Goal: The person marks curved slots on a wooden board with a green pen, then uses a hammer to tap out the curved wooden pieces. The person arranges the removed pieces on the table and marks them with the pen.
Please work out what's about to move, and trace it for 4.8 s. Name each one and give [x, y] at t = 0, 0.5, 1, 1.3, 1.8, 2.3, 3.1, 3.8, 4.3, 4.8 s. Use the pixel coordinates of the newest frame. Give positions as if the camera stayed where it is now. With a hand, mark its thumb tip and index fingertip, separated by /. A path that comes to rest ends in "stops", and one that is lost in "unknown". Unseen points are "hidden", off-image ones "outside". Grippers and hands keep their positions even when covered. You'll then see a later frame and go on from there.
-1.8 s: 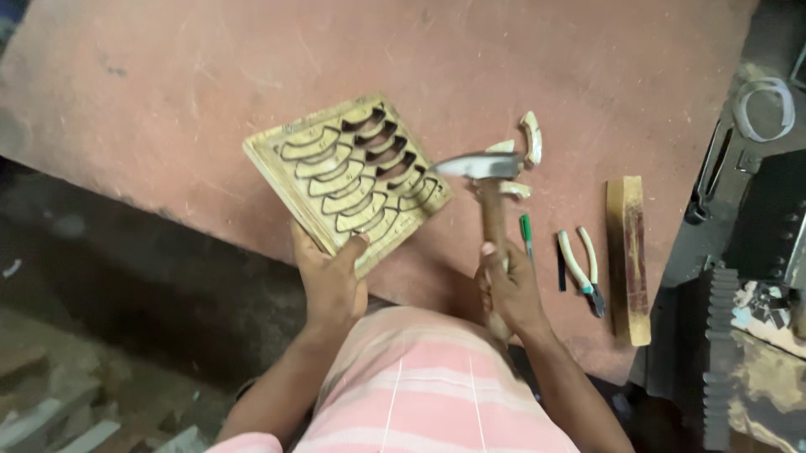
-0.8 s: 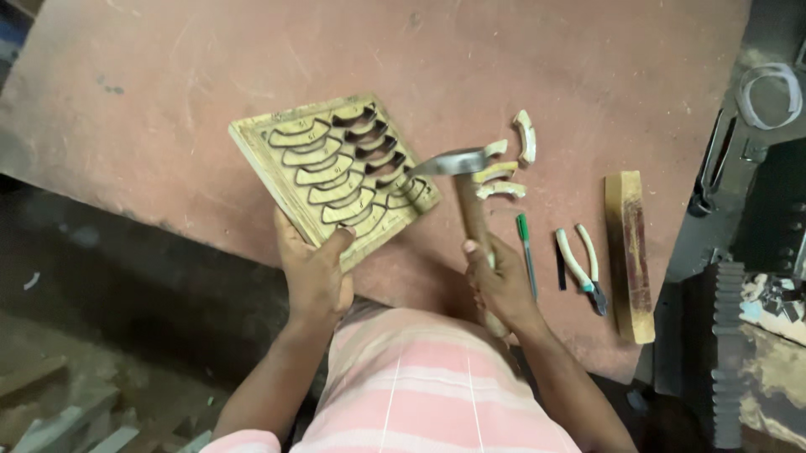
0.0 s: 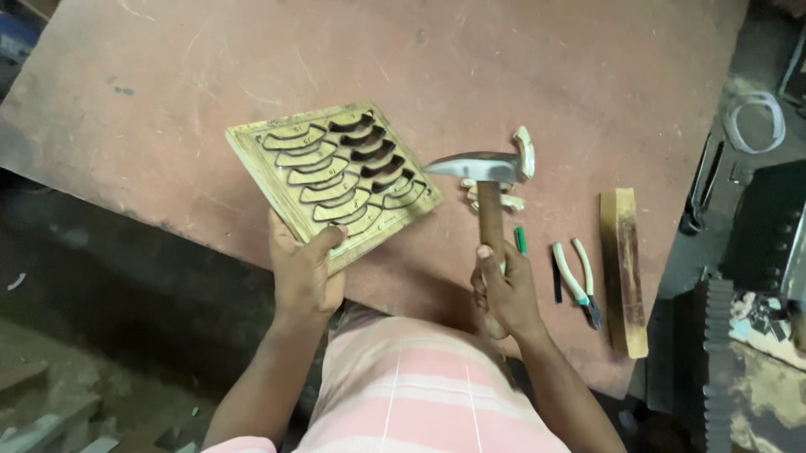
wooden board with curved slots: [335, 184] [332, 168] [313, 147] [287, 102] [286, 98] [275, 102] [298, 81] [285, 90] [281, 93] [278, 88]
hammer with wooden handle: [491, 226] [585, 186] [592, 193] stops
curved wooden piece: [394, 185] [376, 167] [357, 148] [340, 110] [328, 111] [330, 111] [347, 91] [351, 103] [352, 109] [416, 128]
curved wooden piece: [404, 198] [372, 167] hidden hidden hidden hidden hidden hidden hidden hidden
left hand: [345, 226]/[300, 174] [276, 204]/[272, 163] [212, 154]/[247, 156] [167, 115]/[232, 113] [179, 121]/[256, 115] [156, 118]/[220, 112] [242, 144]/[174, 89] [316, 94]/[318, 27] [325, 102]/[319, 35] [298, 81]/[312, 30]
right hand: [477, 240]/[470, 252] [566, 221]/[574, 226] [575, 216]/[578, 202] [458, 438]/[458, 412] [436, 185]/[444, 147] [325, 99]/[349, 90] [339, 83]/[355, 79] [346, 96]/[358, 83] [353, 107]/[363, 87] [406, 139]/[410, 113]

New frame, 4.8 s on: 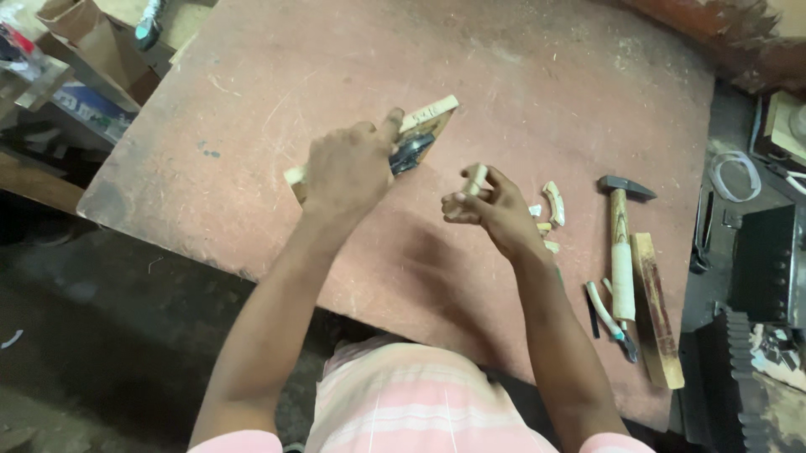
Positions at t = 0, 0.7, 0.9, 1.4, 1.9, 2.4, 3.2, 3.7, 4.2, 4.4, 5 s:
wooden board with curved slots: [378, 151] [413, 181] [402, 181] [407, 178] [425, 190] [409, 210] [386, 208] [389, 219] stops
hammer with wooden handle: [621, 243] [621, 243] [621, 243] [621, 243] [621, 243] [621, 243] [621, 243] [642, 235] [577, 253] [533, 249] [521, 246]
long wooden block: [656, 311] [656, 311] [656, 311] [654, 293] [456, 262] [431, 243] stops
curved wooden piece: [475, 182] [540, 200] [536, 192] stops
curved wooden piece: hidden hidden hidden hidden hidden [447, 219] [431, 226] stops
left hand: [384, 146]/[398, 109] [365, 213]/[338, 174] [357, 211]/[319, 183] [358, 211]/[339, 182] [364, 224]/[372, 201] [372, 279]/[375, 246] [359, 282]/[333, 257] [392, 269]/[360, 226] [439, 242]/[422, 177] [437, 246]/[421, 177] [435, 251]/[420, 178]
right hand: [460, 193]/[460, 172] [532, 179]/[529, 182] [567, 177]/[595, 162] [642, 318]/[659, 314] [462, 280]/[452, 250] [476, 251]/[479, 214] [463, 243]/[465, 208] [639, 247]/[671, 240] [580, 289]/[581, 284] [548, 281]/[548, 285] [531, 278]/[540, 283]

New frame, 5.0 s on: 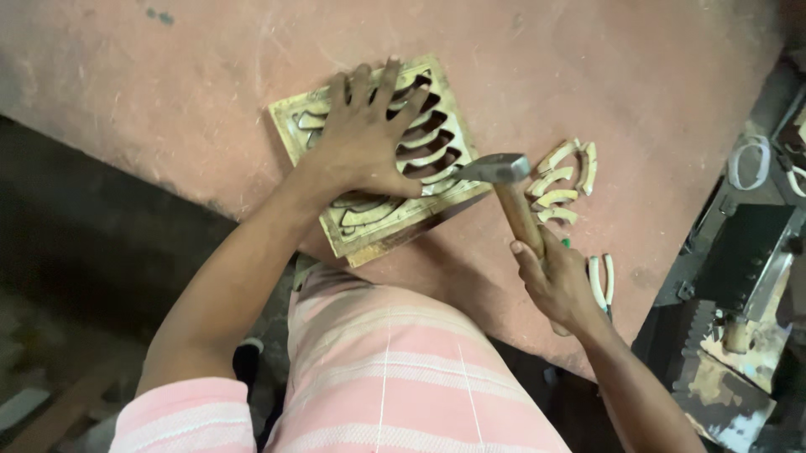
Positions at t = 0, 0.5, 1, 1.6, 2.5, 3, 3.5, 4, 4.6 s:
hammer with wooden handle: [525, 226] [528, 233] [502, 259] [499, 267] [533, 235] [512, 240] [465, 251] [500, 245] [504, 220]
left hand: [417, 195]/[420, 93] [420, 192]/[415, 86] [418, 174]/[412, 86] [437, 163]/[412, 84] [401, 222]/[403, 186] [403, 222]/[404, 187] [403, 223]/[399, 166] [406, 225]/[403, 181] [400, 225]/[397, 185]
right hand: [517, 252]/[523, 258] [517, 257]/[516, 264] [491, 288]/[492, 286] [484, 282]/[492, 285] [518, 249]/[519, 253] [497, 256]/[499, 259] [455, 276]/[464, 281] [484, 274]/[484, 280] [497, 236]/[506, 219]

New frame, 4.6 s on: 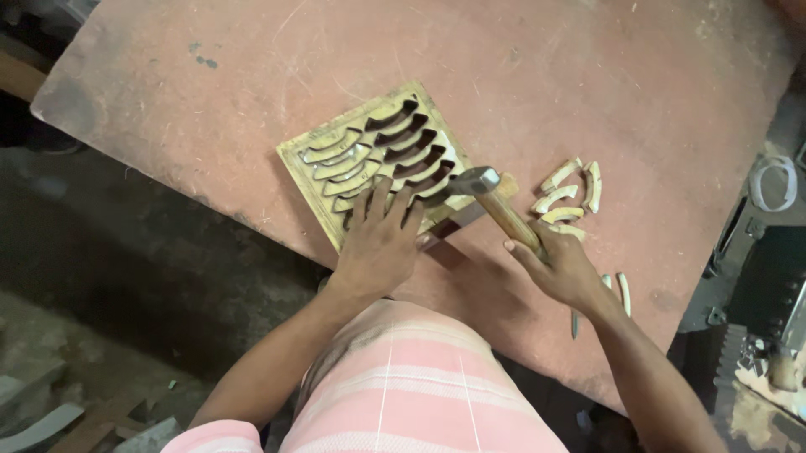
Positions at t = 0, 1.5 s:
wooden board with curved slots: [378, 176] [351, 63]
hammer with wooden handle: [516, 229] [659, 228]
left hand: [420, 241]/[415, 203] outside
right hand: [511, 248]/[520, 233] [426, 206]/[423, 187]

